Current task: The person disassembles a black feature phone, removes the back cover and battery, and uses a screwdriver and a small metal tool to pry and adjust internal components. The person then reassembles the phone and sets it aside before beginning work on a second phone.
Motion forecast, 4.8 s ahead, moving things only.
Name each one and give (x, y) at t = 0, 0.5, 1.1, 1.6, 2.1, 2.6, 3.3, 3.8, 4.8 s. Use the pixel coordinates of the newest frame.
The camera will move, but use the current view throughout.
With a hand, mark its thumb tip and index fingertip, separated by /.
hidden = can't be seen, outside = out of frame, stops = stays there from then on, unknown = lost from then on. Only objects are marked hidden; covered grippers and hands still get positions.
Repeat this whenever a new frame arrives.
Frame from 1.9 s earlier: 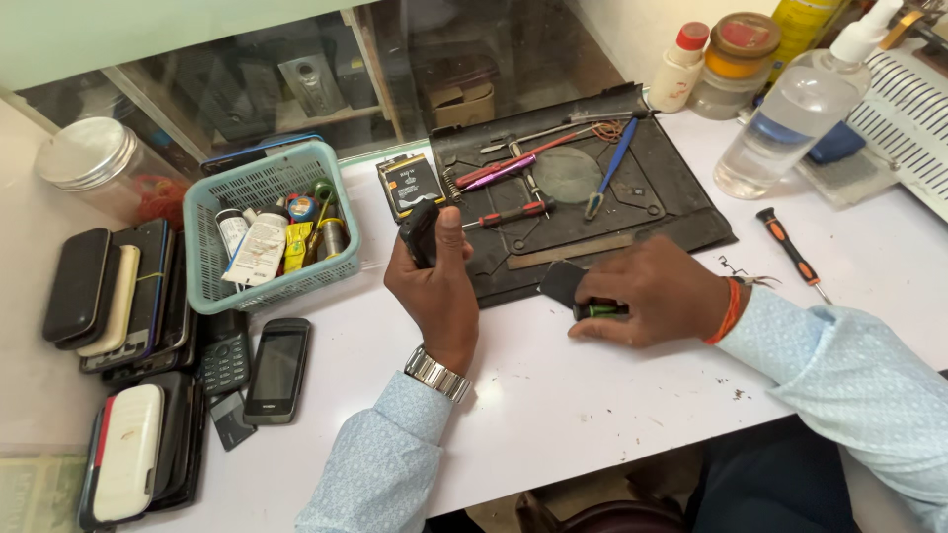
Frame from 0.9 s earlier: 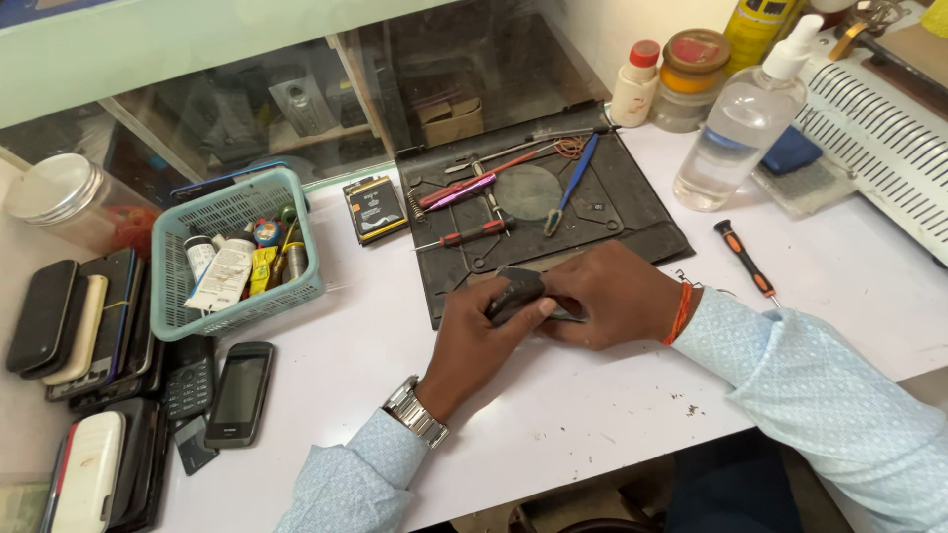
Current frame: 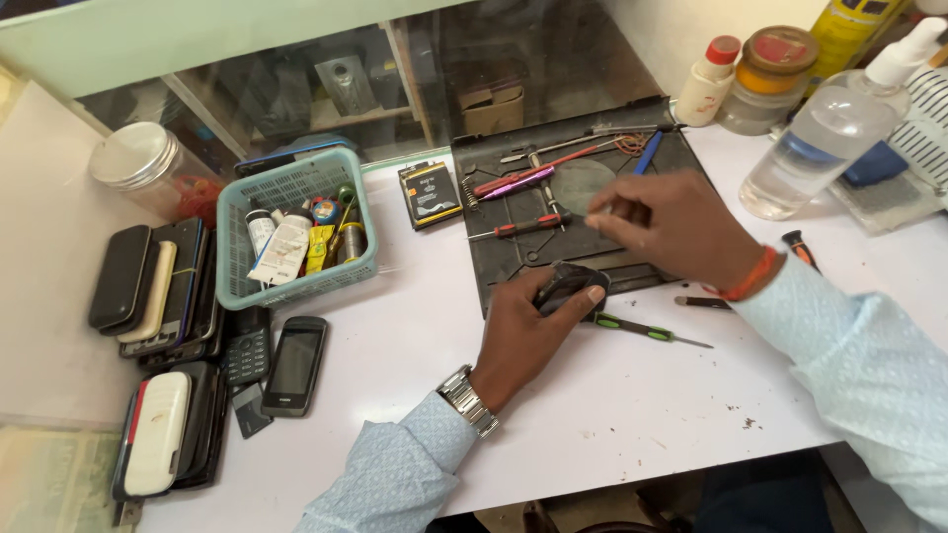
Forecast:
black feature phone: (567, 284) (565, 284) (565, 283) (541, 282) (543, 276) (540, 271) (513, 269) (517, 268) (549, 270)
small red and black screwdriver: (523, 227) (517, 228) (616, 151) (588, 208) (638, 174) (632, 176) (555, 207) (538, 237) (538, 237)
long red screwdriver: (539, 167) (539, 167) (539, 167) (539, 167) (539, 167) (539, 167) (539, 167) (539, 167) (713, 181)
left hand: (596, 296)/(588, 289) (602, 293)/(573, 305) (599, 292)/(572, 306) (519, 264)/(565, 279) (510, 270)/(563, 283) (507, 268)/(550, 287) (483, 255)/(536, 264) (485, 257)/(539, 266) (521, 269)/(556, 276)
right hand: (593, 230)/(592, 209) (523, 245)/(526, 218) (616, 160)/(610, 136) (578, 204)/(565, 187) (614, 209)/(581, 210) (572, 237)/(567, 240) (572, 231)/(583, 215) (586, 190)/(588, 173) (612, 247)/(620, 231)

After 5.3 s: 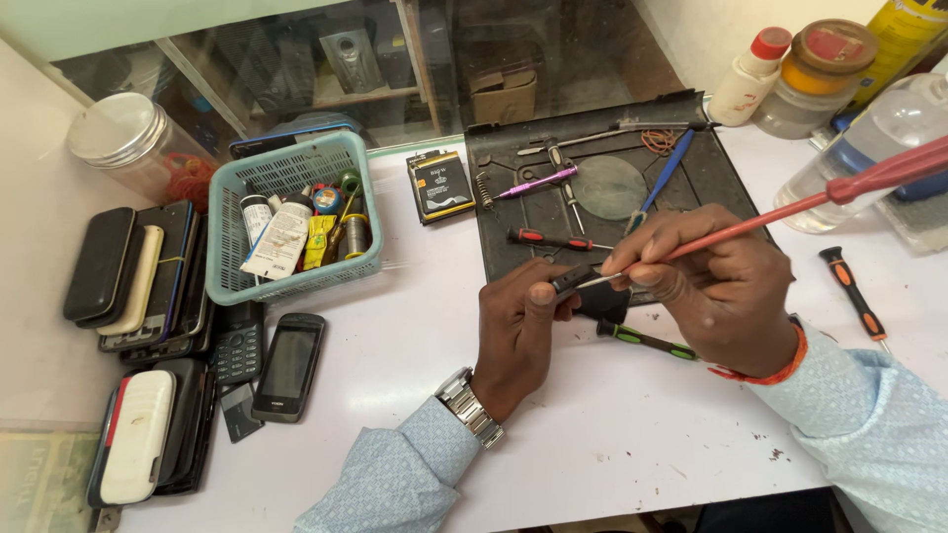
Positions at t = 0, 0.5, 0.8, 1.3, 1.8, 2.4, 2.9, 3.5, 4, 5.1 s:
black feature phone: (573, 280) (573, 278) (573, 277) (576, 282) (580, 283) (589, 288) (585, 287) (589, 287) (581, 291) (566, 328)
long red screwdriver: (778, 215) (791, 220) (790, 217) (773, 199) (750, 182) (699, 145) (709, 149) (713, 152) (703, 150) (586, 174)
left hand: (546, 280)/(579, 285) (549, 279)/(575, 287) (548, 277)/(574, 287) (557, 270)/(569, 301) (567, 265)/(571, 308) (578, 273)/(573, 314) (572, 269)/(574, 308) (579, 273)/(574, 311) (571, 270)/(574, 308) (537, 340)/(585, 313)
right hand: (640, 272)/(654, 250) (648, 273)/(662, 250) (645, 266)/(660, 246) (619, 271)/(633, 251) (615, 267)/(631, 252) (616, 266)/(621, 254) (616, 264)/(622, 250) (614, 272)/(619, 262) (611, 265)/(619, 256) (609, 270)/(604, 243)

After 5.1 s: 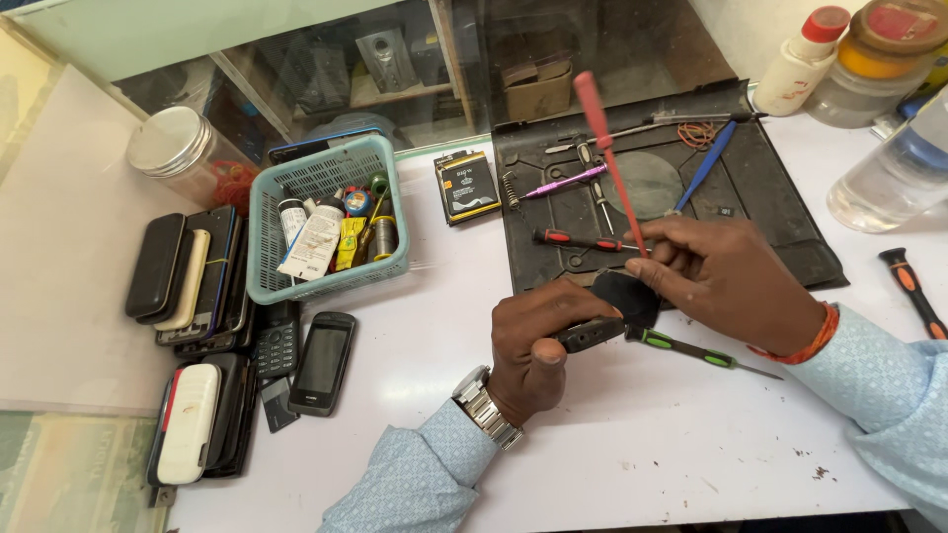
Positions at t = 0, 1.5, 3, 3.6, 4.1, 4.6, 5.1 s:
black feature phone: (587, 335) (596, 281) (627, 260) (656, 289) (650, 307) (648, 315) (583, 249)
green and black screwdriver: (693, 351) (693, 351) (693, 351) (693, 351) (693, 351) (693, 351) (669, 372)
long red screwdriver: (615, 173) (579, 241) stops
left hand: (553, 348)/(609, 318) (603, 296)/(605, 254) (612, 285)/(603, 250) (647, 324)/(641, 278) (640, 334)/(620, 268) (642, 330)/(623, 250) (587, 273)/(543, 196)
right hand: (639, 273)/(633, 244) (613, 339)/(620, 240) (684, 231)/(648, 231) (659, 250)/(645, 250) (623, 267)/(634, 278) (617, 281)/(622, 252) (662, 392)/(673, 357)

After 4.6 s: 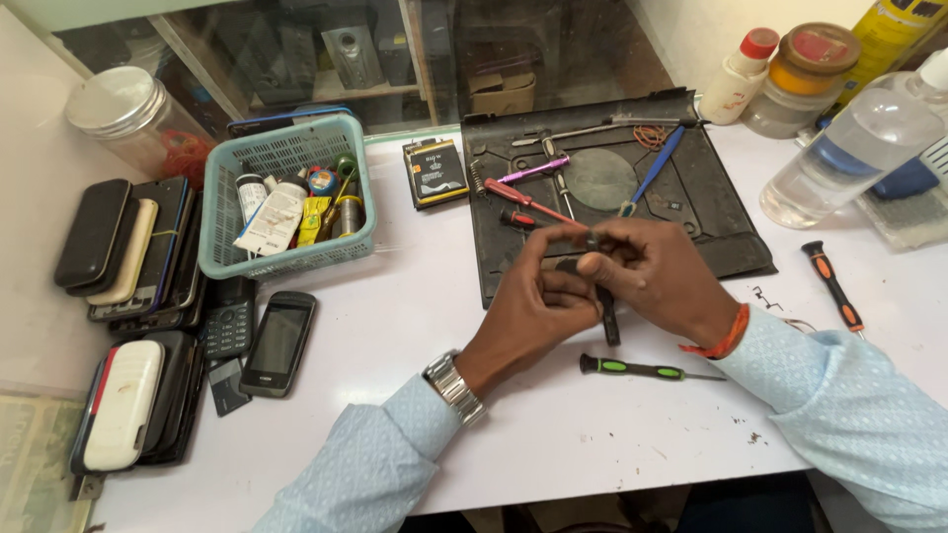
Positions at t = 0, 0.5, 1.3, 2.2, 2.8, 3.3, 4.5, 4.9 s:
black feature phone: (606, 296) (547, 232) (549, 236) (579, 264) (566, 234) (570, 252) (590, 241) (597, 251)
green and black screwdriver: (643, 369) (621, 351) (651, 332) stops
left hand: (601, 309)/(583, 236) (551, 254)/(510, 180) (553, 257)/(511, 185) (563, 275)/(545, 192) (571, 253)/(524, 205) (573, 256)/(539, 200) (592, 272)/(584, 215) (615, 291)/(592, 221)
right hand: (578, 263)/(583, 238) (617, 370)/(628, 338) (595, 318)/(624, 269) (595, 301)/(587, 250) (624, 258)/(602, 198) (605, 265)/(605, 217) (614, 241)/(605, 181) (623, 227)/(603, 196)

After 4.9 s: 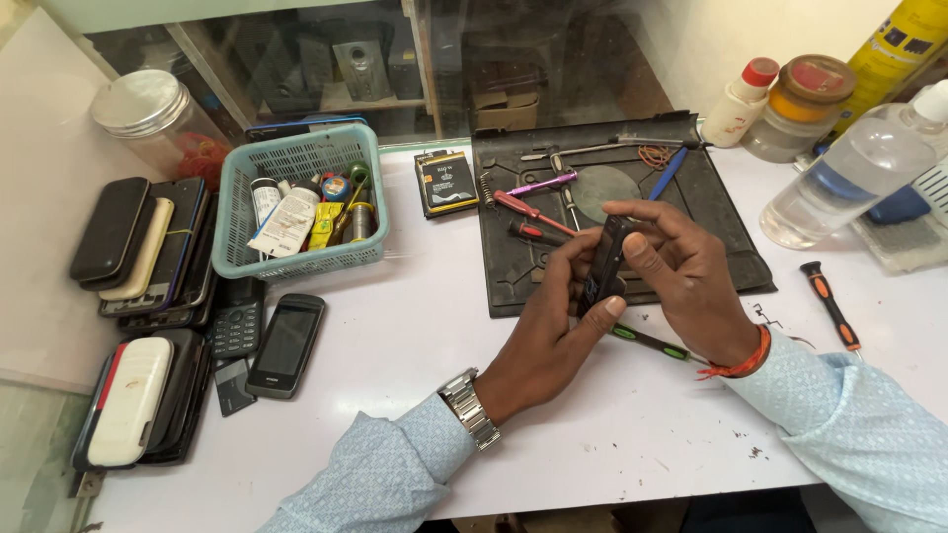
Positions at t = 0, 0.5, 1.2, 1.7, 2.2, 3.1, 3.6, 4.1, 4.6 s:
black feature phone: (604, 264) (605, 267) (614, 288) (611, 303) (612, 305) (591, 277) (585, 278) (591, 280) (590, 285)
left hand: (622, 303)/(600, 234) (628, 314)/(599, 239) (613, 316)/(599, 255) (606, 326)/(594, 249) (606, 329)/(593, 252) (601, 309)/(581, 243) (594, 311)/(572, 243) (599, 317)/(579, 238) (609, 325)/(583, 243)
right hand: (630, 240)/(611, 211) (630, 240)/(609, 215) (625, 248)/(605, 229) (612, 264)/(594, 242) (609, 269)/(591, 245) (611, 319)/(580, 219) (597, 332)/(569, 223) (614, 307)/(580, 232) (616, 316)/(588, 239)

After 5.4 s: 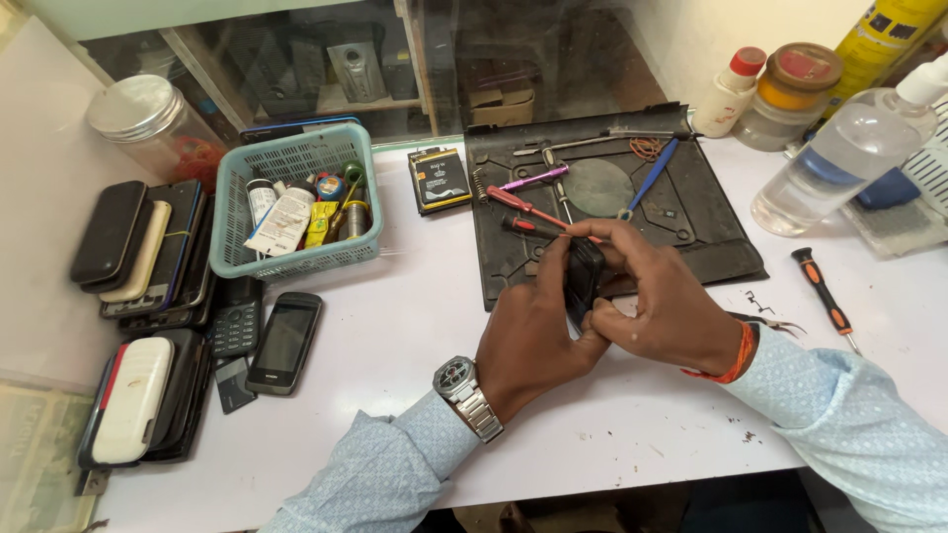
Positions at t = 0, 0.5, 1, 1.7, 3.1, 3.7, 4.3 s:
black feature phone: (582, 278) (573, 263) (572, 269) (586, 272) (530, 221) (553, 237) (570, 257)
left hand: (603, 322)/(562, 231) (583, 291)/(552, 225) (569, 279)/(562, 228) (590, 294)/(592, 231) (533, 239)/(532, 201) (563, 259)/(554, 213) (579, 284)/(564, 228)
right hand: (599, 309)/(573, 223) (602, 283)/(576, 203) (580, 347)/(562, 208) (589, 358)/(570, 206) (626, 194)/(644, 176) (618, 231)/(635, 201) (590, 308)/(589, 240)

